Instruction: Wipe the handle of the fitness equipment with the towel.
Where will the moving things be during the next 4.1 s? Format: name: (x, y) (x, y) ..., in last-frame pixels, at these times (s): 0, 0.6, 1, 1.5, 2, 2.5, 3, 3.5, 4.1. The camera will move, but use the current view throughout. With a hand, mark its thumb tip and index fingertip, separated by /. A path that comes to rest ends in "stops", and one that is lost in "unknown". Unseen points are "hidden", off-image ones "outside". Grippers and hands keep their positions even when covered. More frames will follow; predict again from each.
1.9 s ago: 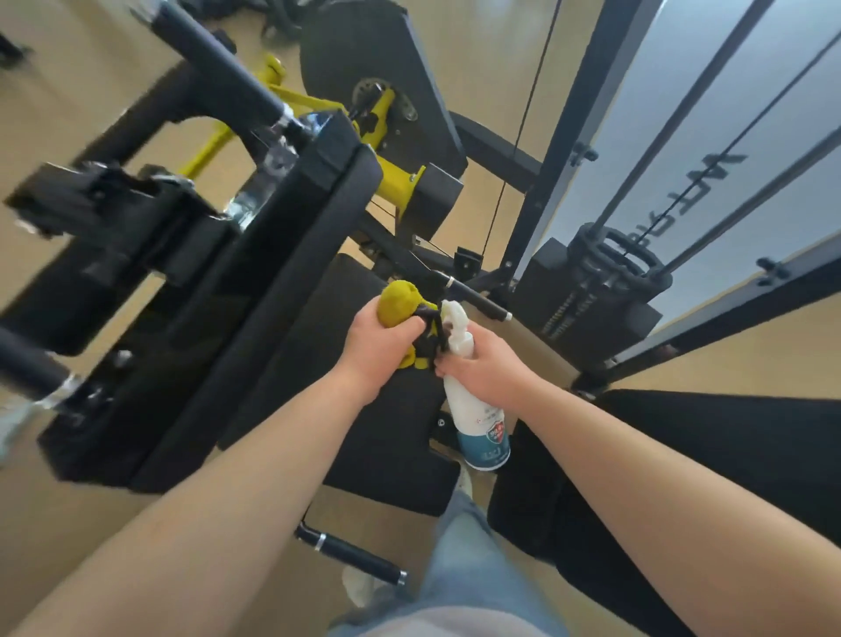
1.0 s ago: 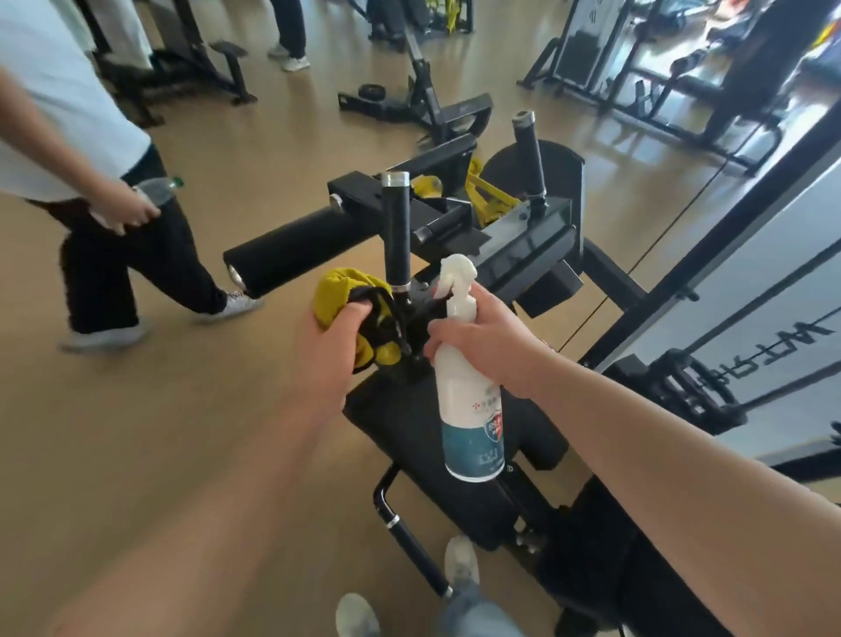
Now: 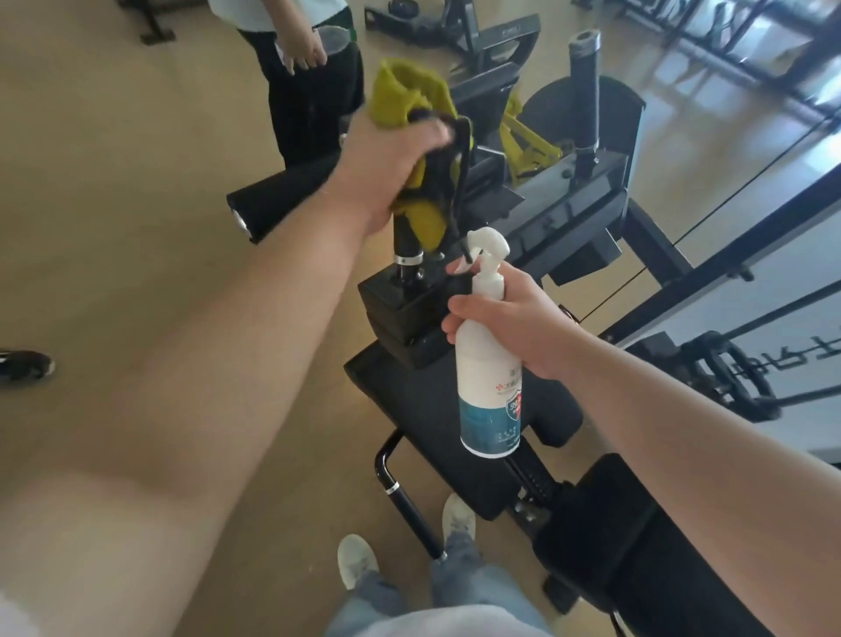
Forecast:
yellow and black towel: (422, 147) (417, 226) (418, 247) (428, 173) (409, 248) (467, 239) (563, 165) (566, 152) (603, 101)
white spray bottle with teal label: (489, 357) (481, 357) (491, 369) (478, 355) (469, 360) (518, 346) (627, 264) (639, 234) (632, 234)
left hand: (445, 148)/(443, 131) (441, 215)/(435, 211) (439, 226)/(436, 226) (446, 153)/(448, 173) (423, 232)/(390, 255) (491, 227)/(481, 244) (579, 159)/(577, 151) (567, 159)/(576, 137) (614, 82)/(588, 86)
right hand: (450, 302)/(451, 277) (446, 306)/(452, 284) (455, 314)/(461, 293) (442, 302)/(446, 275) (439, 304)/(445, 281) (504, 293)/(508, 275) (602, 220)/(604, 201) (617, 188)/(621, 175) (613, 189)/(617, 174)

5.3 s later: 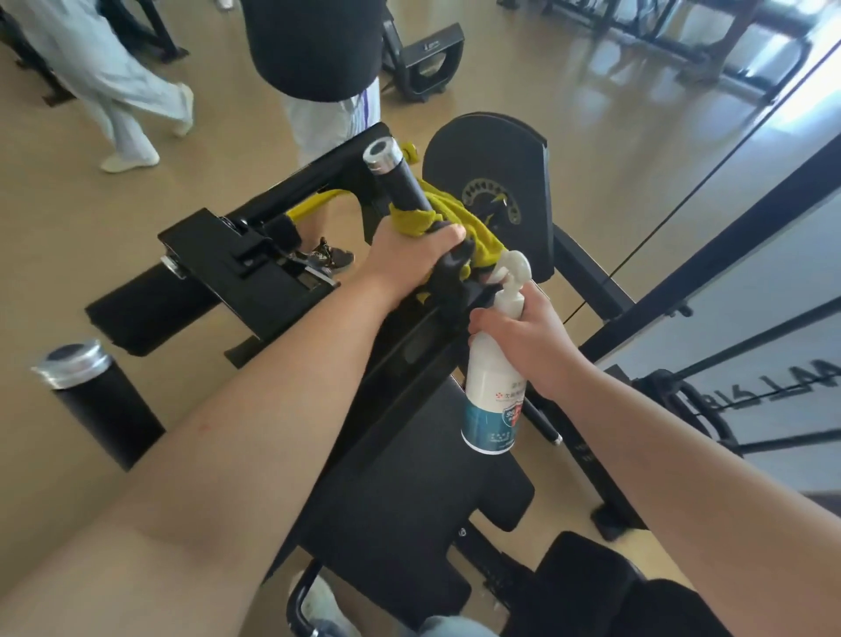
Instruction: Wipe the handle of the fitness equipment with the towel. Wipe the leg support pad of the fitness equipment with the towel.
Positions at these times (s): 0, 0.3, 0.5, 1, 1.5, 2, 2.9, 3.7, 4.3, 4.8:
yellow and black towel: (451, 236) (421, 193) (438, 233) (431, 237) (447, 321) (376, 470) outside outside (0, 247) (113, 188)
white spray bottle with teal label: (497, 364) (497, 364) (496, 365) (496, 363) (489, 403) (458, 530) outside (10, 414) (87, 308) (178, 264)
left hand: (463, 233)/(456, 232) (426, 162)/(442, 159) (453, 220)/(456, 215) (438, 251)/(416, 270) (453, 325)/(438, 344) (396, 468)/(409, 468) outside outside outside/(31, 244) (110, 189)/(131, 190)
right hand: (470, 317)/(482, 290) (470, 319)/(479, 289) (471, 316)/(482, 285) (470, 314)/(485, 279) (461, 352)/(462, 333) (419, 485)/(405, 429) outside outside (77, 269)/(102, 255) (182, 222)/(205, 224)

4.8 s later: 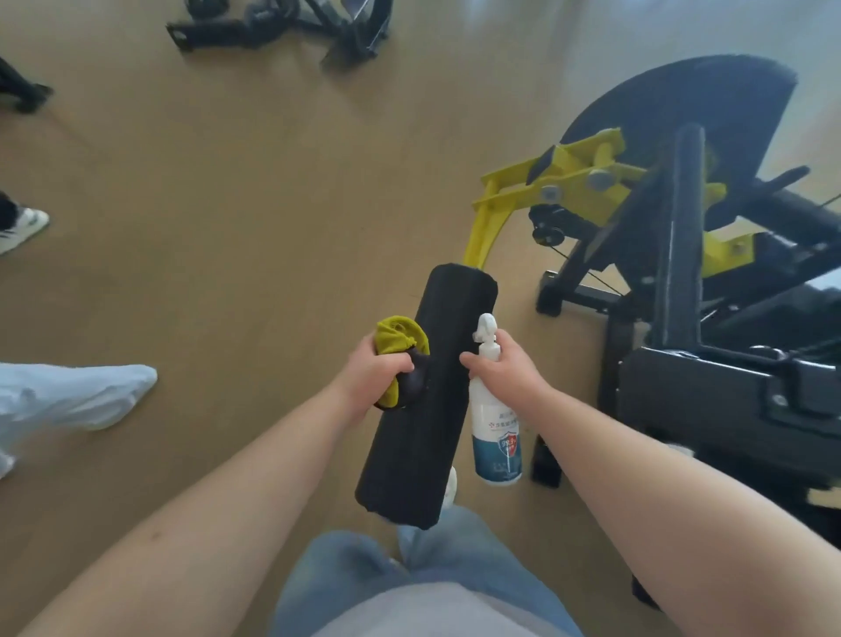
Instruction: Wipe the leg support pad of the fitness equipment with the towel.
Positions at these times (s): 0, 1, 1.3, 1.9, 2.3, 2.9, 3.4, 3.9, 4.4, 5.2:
yellow and black towel: (402, 357) (406, 292) (387, 320) (389, 414) (428, 509) (426, 516) (457, 410) (481, 306) (479, 348) (488, 320)
white spray bottle with teal label: (494, 408) (439, 454) (417, 500) (403, 625) outside (440, 622) (444, 491) (441, 454) (438, 455) (432, 467)
left hand: (414, 364)/(415, 347) (415, 295)/(418, 282) (397, 323)/(402, 310) (392, 424)/(402, 409) (422, 546)/(450, 485) (417, 551)/(428, 508) (457, 416)/(459, 398) (490, 286)/(532, 283) (471, 388)/(472, 380) (491, 332)/(480, 327)
right hand: (462, 352)/(476, 340) (447, 385)/(453, 391) (429, 423)/(435, 429) (403, 531)/(410, 534) (425, 590)/(434, 597) (458, 539)/(464, 540) (467, 432)/(473, 431) (456, 398)/(462, 401) (457, 402)/(464, 404) (458, 412)/(467, 414)

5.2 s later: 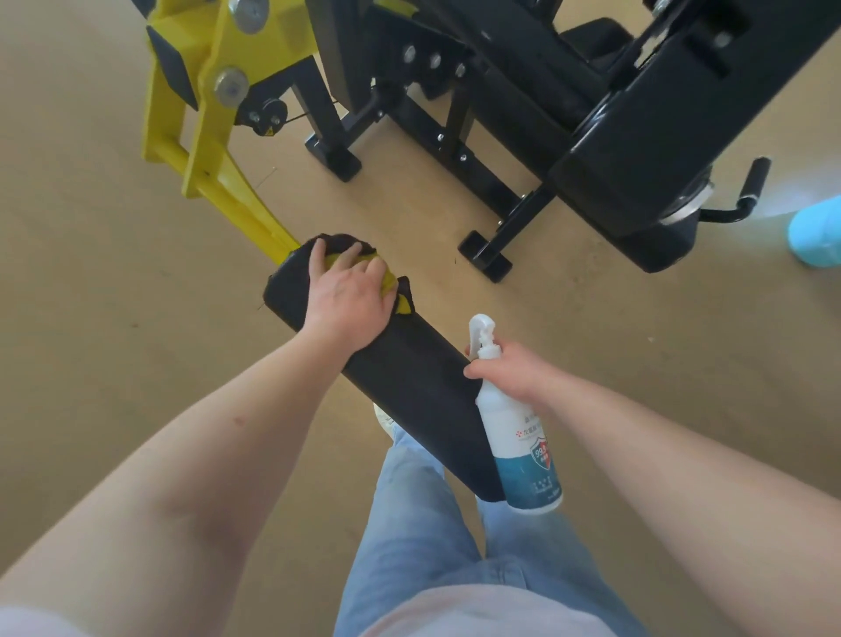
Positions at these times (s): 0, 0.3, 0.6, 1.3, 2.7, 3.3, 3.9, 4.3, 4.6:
yellow and black towel: (374, 273) (443, 340) (533, 417) (474, 378) (471, 378) (415, 403) (294, 392) (264, 381) (314, 394)
white spray bottle with teal label: (514, 424) (574, 439) (628, 464) (571, 429) (612, 490) (592, 476) (452, 374) (417, 363) (493, 400)
left hand: (392, 279)/(376, 285) (466, 352)/(449, 353) (566, 440)/(540, 439) (485, 384)/(460, 369) (485, 378)/(468, 365) (409, 405)/(402, 398) (257, 364)/(263, 378) (220, 354)/(235, 369) (269, 364)/(282, 379)
right hand: (467, 366)/(471, 355) (522, 388)/(519, 372) (578, 415)/(573, 398) (524, 382)/(520, 365) (554, 461)/(552, 451) (538, 456)/(529, 445) (381, 350)/(373, 333) (347, 334)/(353, 328) (420, 375)/(427, 367)

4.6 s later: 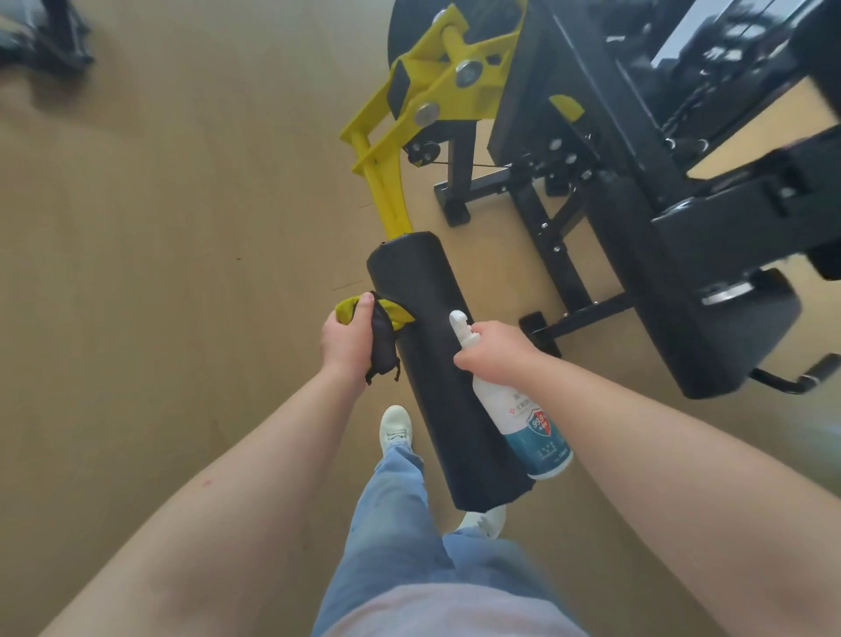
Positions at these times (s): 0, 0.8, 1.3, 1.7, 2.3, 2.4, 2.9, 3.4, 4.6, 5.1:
yellow and black towel: (380, 330) (431, 426) (513, 454) (511, 469) (504, 455) (496, 423) (446, 300) (401, 235) (490, 453) (493, 364)
white spray bottle with teal label: (513, 403) (591, 547) (619, 576) (623, 569) (577, 501) (570, 485) (525, 424) (527, 425) (606, 563) (583, 507)
left hand: (363, 290)/(364, 307) (414, 386)/(416, 401) (533, 497)/(522, 471) (539, 531)/(548, 474) (493, 466)/(498, 458) (479, 440)/(482, 430) (430, 320)/(425, 314) (417, 241)/(402, 239) (524, 493)/(514, 490) (495, 382)/(497, 356)
right hand: (465, 355)/(471, 354) (530, 494)/(542, 490) (561, 515)/(564, 500) (572, 506)/(574, 496) (537, 447)/(539, 432) (531, 432)/(533, 418) (491, 372)/(493, 368) (490, 375)/(494, 360) (554, 504)/(553, 495) (535, 453)/(536, 443)

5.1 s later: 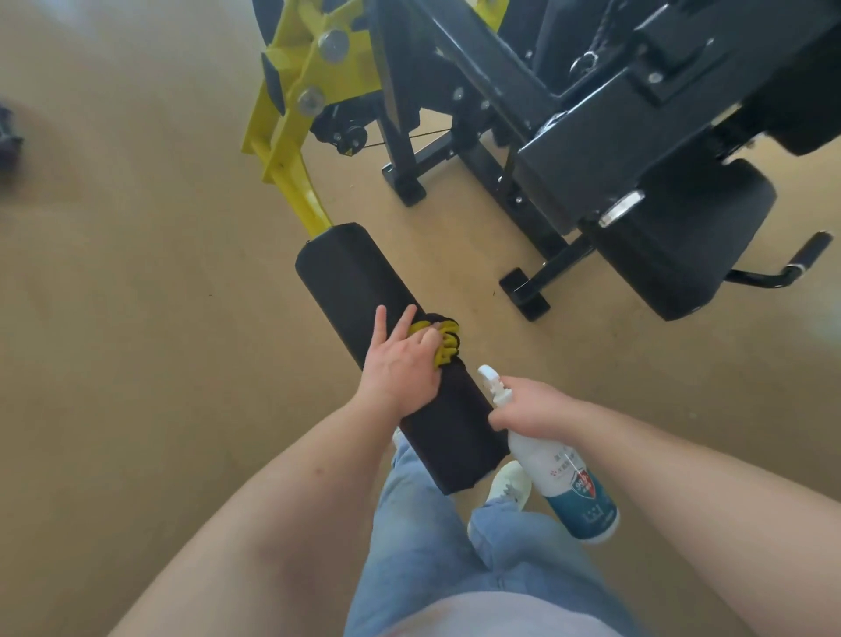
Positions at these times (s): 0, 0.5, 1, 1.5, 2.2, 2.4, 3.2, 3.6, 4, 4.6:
yellow and black towel: (435, 340) (342, 225) (367, 253) (421, 323) (347, 255) (371, 293) (386, 337) (330, 299) (333, 305) (372, 384)
white spray bottle with teal label: (551, 462) (505, 419) (519, 442) (532, 434) (524, 435) (530, 434) (496, 404) (409, 316) (445, 348) (544, 477)
left hand: (440, 359)/(440, 330) (338, 224)/(333, 214) (377, 277)/(370, 262) (427, 353)/(419, 333) (358, 266)/(342, 254) (393, 311)/(382, 303) (392, 328)/(384, 329) (331, 290)/(319, 266) (336, 296)/(327, 276) (380, 362)/(367, 339)
right hand: (493, 420)/(494, 410) (453, 373)/(465, 370) (465, 399)/(475, 395) (471, 404)/(474, 395) (470, 402)/(470, 397) (482, 396)/(486, 392) (446, 362)/(445, 349) (370, 273)/(375, 270) (404, 306)/(407, 304) (490, 426)/(495, 423)

